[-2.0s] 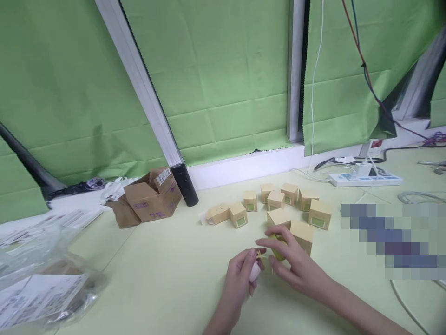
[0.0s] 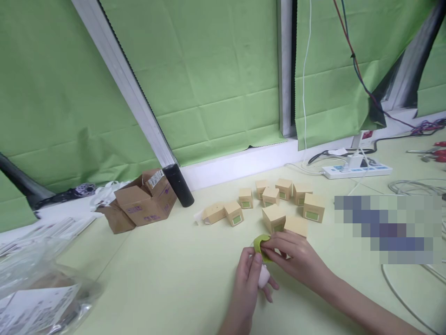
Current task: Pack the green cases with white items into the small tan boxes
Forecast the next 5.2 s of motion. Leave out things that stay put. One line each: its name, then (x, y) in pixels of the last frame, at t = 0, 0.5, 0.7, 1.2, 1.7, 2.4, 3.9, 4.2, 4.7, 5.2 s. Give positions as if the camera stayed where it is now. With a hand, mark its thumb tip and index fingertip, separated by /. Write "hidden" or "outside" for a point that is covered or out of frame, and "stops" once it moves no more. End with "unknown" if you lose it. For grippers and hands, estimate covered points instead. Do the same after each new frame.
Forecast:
green case lid: (263, 248) (261, 247) (262, 250) (259, 245) (266, 253) (270, 267) (275, 265) (282, 274) (276, 268) (263, 264)
small white insert: (263, 276) (258, 275) (259, 275) (253, 272) (258, 280) hidden (262, 259) (269, 267) (264, 262) (253, 258)
yellow ring handle: hidden hidden hidden hidden hidden (270, 266) (285, 268) hidden hidden hidden
left hand: (260, 253)/(264, 257) (263, 255)/(261, 259) (267, 259)/(259, 262) (261, 255)/(259, 256) (260, 254)/(262, 263) (269, 268)/(268, 255) (266, 266)/(259, 254) (273, 276)/(269, 263) (268, 266)/(262, 252) (254, 254)/(259, 248)
right hand: (266, 248)/(262, 253) (265, 250)/(260, 257) (268, 250)/(263, 258) (264, 252)/(260, 257) (266, 250)/(266, 259) (271, 297)/(258, 258) (273, 272)/(263, 256) (273, 282)/(272, 263) (267, 288)/(264, 254) (266, 270)/(263, 266)

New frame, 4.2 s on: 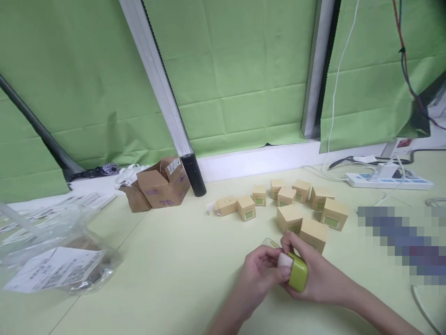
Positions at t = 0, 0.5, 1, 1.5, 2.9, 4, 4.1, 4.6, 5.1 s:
green case lid: (298, 273) (293, 266) (278, 259) (279, 263) (276, 262) (289, 229) (287, 226) (283, 243) (282, 250)
small white insert: (285, 263) (280, 258) (267, 252) (269, 260) (268, 260) (288, 240) (290, 238) (280, 253) hidden
yellow ring handle: hidden hidden hidden hidden hidden (304, 230) (304, 228) (292, 240) hidden
clear case base with yellow sticker: (270, 246) (269, 245) (269, 245) (268, 244) hidden (267, 251) (269, 251) (276, 261) (274, 262)
left hand: (290, 272)/(285, 260) (285, 262)/(278, 248) (270, 248)/(274, 244) (279, 259)/(275, 253) (264, 245)/(271, 250) (278, 267)/(269, 238) (277, 263)/(267, 238) (280, 270)/(272, 251) (277, 282)/(259, 231)
right hand: (287, 279)/(288, 260) (280, 283)/(280, 250) (281, 266)/(279, 261) (285, 271)/(283, 270) (278, 269)/(275, 268) (289, 231)/(283, 223) (291, 226)/(285, 222) (281, 240)/(276, 238) (277, 247)/(271, 242)

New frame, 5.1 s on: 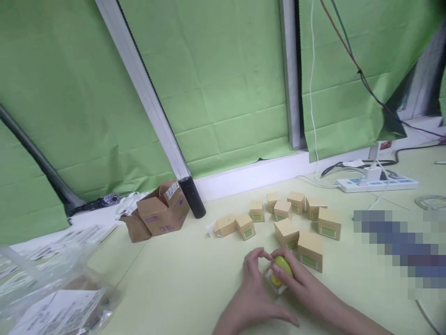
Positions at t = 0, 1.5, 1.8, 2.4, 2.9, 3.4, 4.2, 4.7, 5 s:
green case lid: (282, 268) (283, 244) (287, 245) (277, 247) (277, 246) (278, 245) hidden hidden hidden
yellow ring handle: hidden (293, 246) (293, 241) (280, 243) (278, 245) (281, 241) hidden hidden hidden
clear case base with yellow sticker: (276, 281) (278, 249) (288, 258) hidden hidden hidden hidden hidden hidden
small tan box: (226, 225) (268, 282) (277, 296) (279, 302) (277, 299) (284, 314) (257, 272) (257, 272) (261, 271)
left hand: (282, 304)/(260, 249) (263, 277)/(261, 247) (271, 292)/(267, 259) (274, 302)/(268, 266) (271, 300)/(272, 270) (277, 309)/(268, 279) (253, 265)/(261, 254) (253, 262)/(261, 256) (259, 267)/(262, 253)
right hand: (276, 265)/(271, 260) (283, 244)/(278, 234) (285, 240)/(278, 241) (282, 243)/(283, 253) (279, 248)/(281, 255) (283, 243)/(283, 254) (286, 318)/(268, 250) (277, 291)/(270, 294) (275, 284)/(272, 249)

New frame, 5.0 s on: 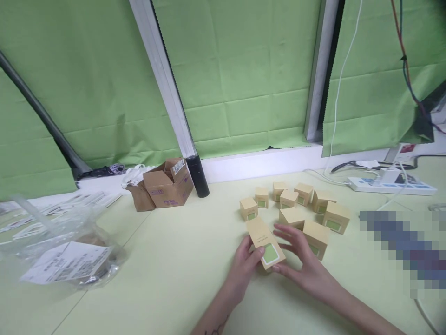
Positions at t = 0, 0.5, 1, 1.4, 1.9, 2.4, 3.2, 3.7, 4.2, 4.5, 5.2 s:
small tan box: (268, 249) (277, 253) (279, 259) (265, 243) (234, 218) (230, 219) (228, 215) stops
small tan box: (261, 197) (261, 197) (261, 197) (261, 197) (261, 197) (261, 197) (199, 213) (255, 250) hidden hidden hidden
small tan box: (279, 190) (279, 190) (279, 190) (279, 190) (279, 190) (280, 189) (282, 189) (270, 245) (277, 249) (240, 241) (249, 231)
small tan box: (288, 199) (288, 199) (288, 199) (288, 199) (288, 199) (283, 198) (291, 210) stops
small tan box: (304, 194) (304, 194) (304, 194) (304, 194) (304, 194) (304, 194) (304, 194) (304, 194) (304, 194) (304, 194) (309, 202)
small tan box: (323, 201) (323, 201) (323, 201) (323, 201) (323, 201) (323, 201) (323, 201) (323, 201) (323, 201) (319, 216) (266, 230)
small tan box: (337, 218) (337, 218) (337, 218) (337, 218) (337, 218) (337, 218) (337, 218) (337, 218) (347, 210) (343, 225) (285, 228)
small tan box: (291, 220) (291, 220) (291, 220) (292, 220) (284, 221) (261, 213) stops
small tan box: (316, 239) (316, 239) (316, 239) (314, 244) (304, 226) (277, 211) stops
left hand: (263, 246)/(265, 235) (277, 273)/(267, 247) (278, 277)/(269, 238) (258, 253)/(258, 232) (249, 220)/(237, 196) (253, 217)/(239, 196) (205, 206)/(202, 200) (276, 267)/(260, 235) (279, 257)/(277, 234) (242, 248)/(241, 227) (255, 237)/(249, 216)
right hand: (276, 264)/(277, 232) (278, 246)/(272, 231) (274, 247)/(272, 244) (296, 234)/(294, 212) (285, 225)/(278, 209) (268, 198)/(267, 191) (275, 184)/(272, 179) (278, 242)/(272, 220) (329, 197)/(327, 192) (320, 221)/(314, 206) (307, 197)/(306, 193)

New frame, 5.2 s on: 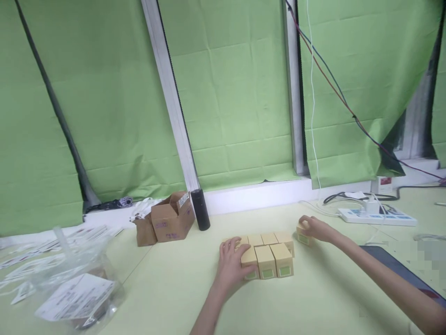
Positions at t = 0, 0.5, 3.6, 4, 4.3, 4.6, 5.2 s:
small tan box: hidden (231, 261) (248, 243) (273, 272) (269, 274) (263, 270) (253, 265)
small tan box: (249, 263) (247, 263) (259, 235) stops
small tan box: (305, 234) (296, 254) (299, 230) stops
small tan box: (266, 262) (264, 261) (273, 234) stops
small tan box: (282, 260) (280, 260) (286, 233) stops
green case lid with white insert: hidden hidden hidden hidden hidden (267, 262) (295, 242)
left hand: (255, 269)/(249, 247) (245, 267)/(215, 245) (251, 252)/(247, 236) (267, 288)/(268, 257) (265, 293)/(265, 261) (260, 285)/(272, 275) (253, 274)/(243, 252)
right hand: (302, 228)/(301, 224) (289, 257)/(301, 227) outside (284, 289)/(270, 249) (285, 280)/(280, 270) (286, 278)/(279, 276) (302, 243)/(300, 251)

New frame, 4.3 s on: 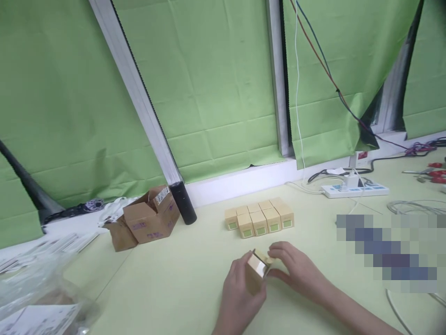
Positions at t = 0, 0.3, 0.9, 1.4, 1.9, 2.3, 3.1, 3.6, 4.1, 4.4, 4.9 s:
small tan box: (257, 267) (250, 264) (241, 258) (250, 259) (248, 260) (201, 264) stops
small tan box: (286, 216) (286, 216) (286, 216) (286, 216) (286, 216) (286, 216) (286, 216) (284, 217) (272, 268) (255, 271) (261, 273)
green case lid with white insert: hidden (253, 261) (283, 237) (272, 263) (272, 264) (272, 265) (275, 251) (255, 252) stops
clear case base: hidden hidden (273, 240) (272, 252) (271, 264) (270, 272) (243, 271) (240, 263) (233, 258) stops
left hand: (253, 287)/(252, 254) (248, 280)/(260, 269) (241, 268)/(229, 247) (242, 257)/(243, 248) (237, 254)/(245, 254) (202, 251)/(180, 249) (250, 277)/(244, 259) (248, 265)/(239, 242) (278, 293)/(258, 249) (252, 286)/(253, 261) (251, 290)/(260, 259)
right hand: (273, 271)/(267, 261) (274, 270)/(267, 268) (290, 232)/(288, 239) (274, 268)/(267, 252) (271, 267)/(264, 267) (279, 282)/(268, 264) (280, 242)/(277, 248) (277, 223)/(271, 215) (283, 275)/(273, 252) (270, 268)/(268, 269) (278, 264)/(269, 265)

